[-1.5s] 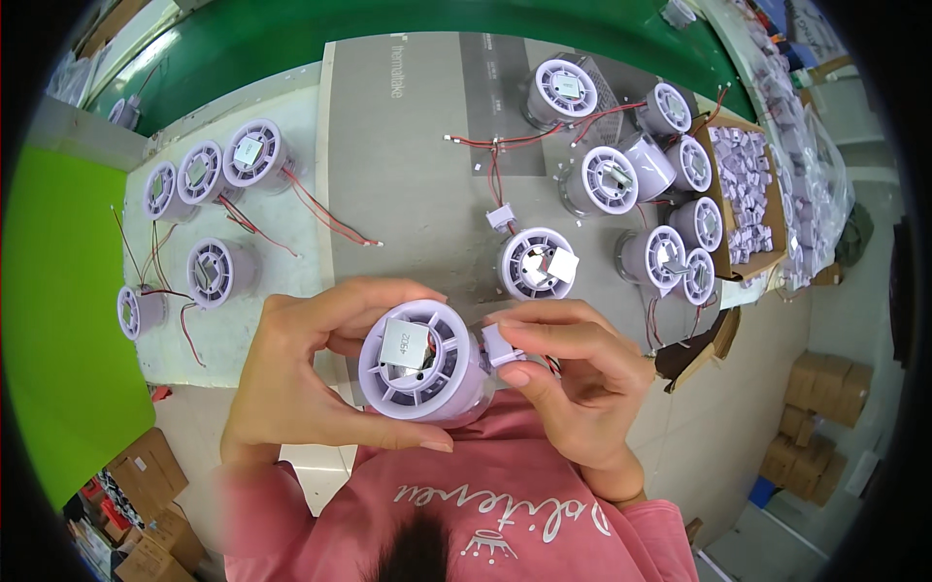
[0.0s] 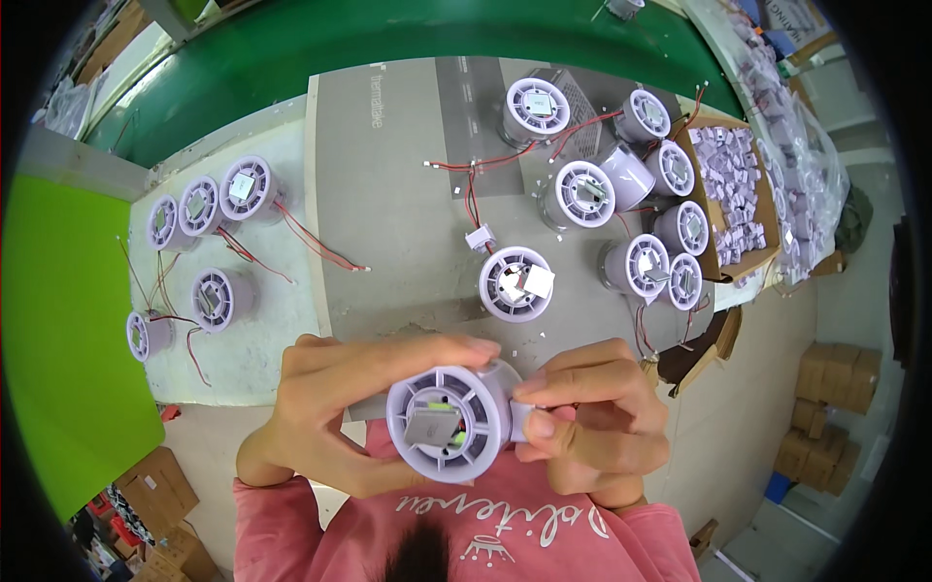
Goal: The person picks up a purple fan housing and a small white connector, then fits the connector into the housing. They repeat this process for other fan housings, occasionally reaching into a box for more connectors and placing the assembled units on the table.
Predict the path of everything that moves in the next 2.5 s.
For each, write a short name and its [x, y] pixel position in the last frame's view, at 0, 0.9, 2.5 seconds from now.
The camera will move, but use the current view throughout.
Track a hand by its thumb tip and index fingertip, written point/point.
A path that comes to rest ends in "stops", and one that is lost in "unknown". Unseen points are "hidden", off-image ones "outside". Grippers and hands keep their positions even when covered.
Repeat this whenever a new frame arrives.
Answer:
purple round fan housing: [453, 419] [495, 375] outside
small pale plastic connector: [521, 422] [572, 366] hidden
left hand: [452, 443]/[474, 343] [515, 442]/[515, 294] outside
right hand: [495, 418]/[522, 424] [566, 388]/[596, 343] [792, 209]/[781, 180]

